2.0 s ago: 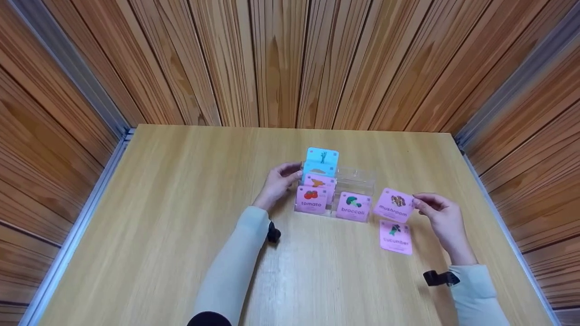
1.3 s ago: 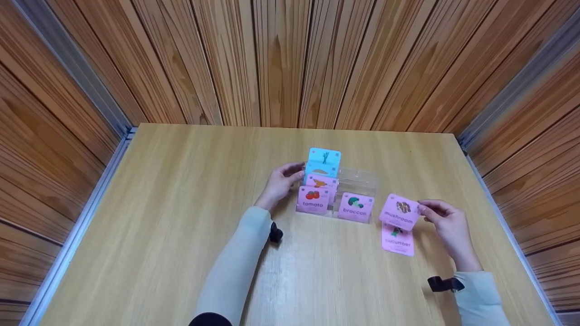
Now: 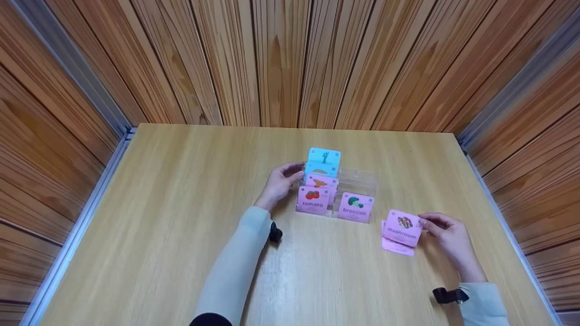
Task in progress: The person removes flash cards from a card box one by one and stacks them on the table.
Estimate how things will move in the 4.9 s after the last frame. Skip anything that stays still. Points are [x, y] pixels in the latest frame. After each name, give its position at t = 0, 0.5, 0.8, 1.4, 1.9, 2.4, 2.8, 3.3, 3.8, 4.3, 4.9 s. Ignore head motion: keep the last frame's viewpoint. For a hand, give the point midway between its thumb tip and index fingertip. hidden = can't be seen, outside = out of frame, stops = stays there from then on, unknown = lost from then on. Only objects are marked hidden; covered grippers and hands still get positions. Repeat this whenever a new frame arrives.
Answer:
pink mushroom flash card: [402, 228] [403, 229] [404, 229] [401, 231] [401, 235] [399, 235] [398, 235] [393, 238] stops
right hand: [425, 220] [426, 220] [426, 221] [423, 222] [420, 224] [421, 222] [422, 223] [423, 222] [419, 220] [408, 218] [396, 213]

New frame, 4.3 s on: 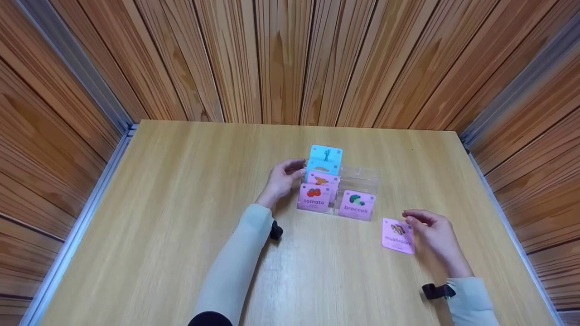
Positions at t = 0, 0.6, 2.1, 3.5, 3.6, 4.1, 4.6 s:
right hand: [410, 216] [398, 212] [382, 202] [373, 205] [373, 205] [377, 203] [382, 199]

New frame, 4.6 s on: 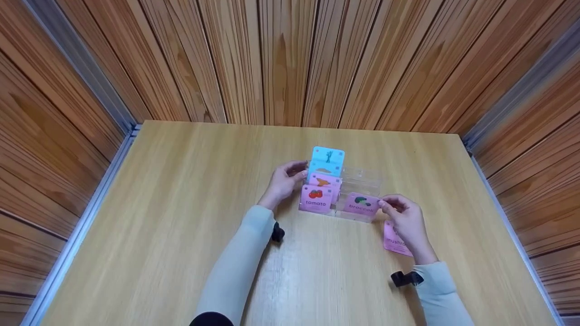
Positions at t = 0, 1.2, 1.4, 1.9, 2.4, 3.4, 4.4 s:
pink broccoli flash card: [362, 205] [376, 212] [380, 214] [390, 220] [396, 226] [400, 236] [401, 237]
right hand: [384, 202] [399, 205] [403, 206] [412, 212] [417, 217] [421, 226] [421, 226]

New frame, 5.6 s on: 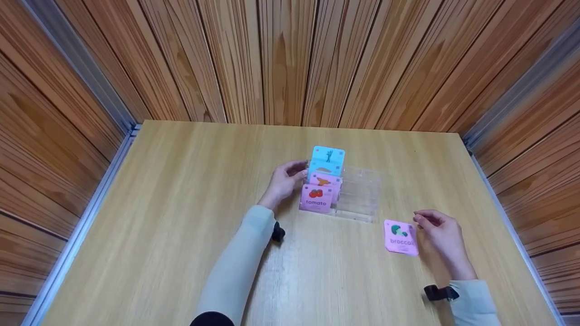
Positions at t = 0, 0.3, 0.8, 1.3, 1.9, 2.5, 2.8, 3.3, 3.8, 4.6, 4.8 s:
right hand: [421, 215] [416, 210] [406, 198] [390, 185] [372, 171] [360, 158] [356, 155] [349, 153] stops

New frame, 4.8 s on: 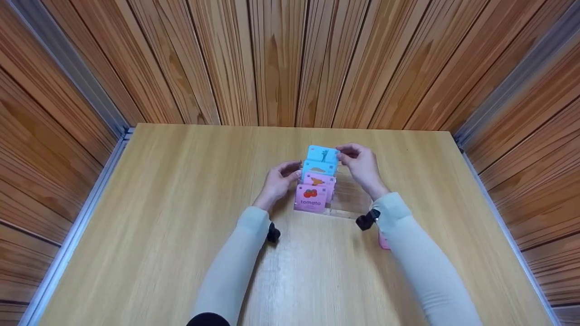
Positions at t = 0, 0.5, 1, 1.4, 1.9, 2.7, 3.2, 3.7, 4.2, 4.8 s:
blue bamboo flash card: [323, 155] [324, 153] [327, 151] [333, 151] [350, 152] [383, 167] [391, 183] [400, 201] [400, 214] [399, 230]
right hand: [342, 152] [344, 148] [347, 144] [354, 143] [373, 146] [408, 161] [417, 176] [424, 192] [421, 203] [417, 217]

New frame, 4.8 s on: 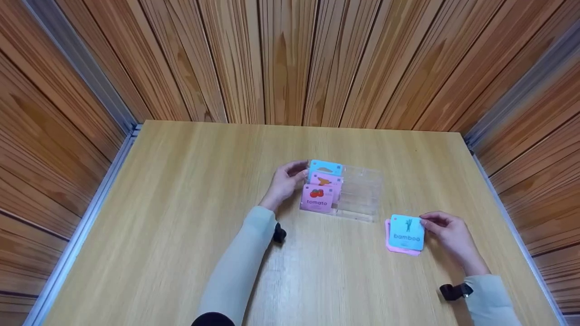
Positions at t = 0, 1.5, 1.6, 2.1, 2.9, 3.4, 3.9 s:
right hand: [426, 220] [424, 222] [424, 222] [423, 220] [413, 213] [404, 202] [395, 192]

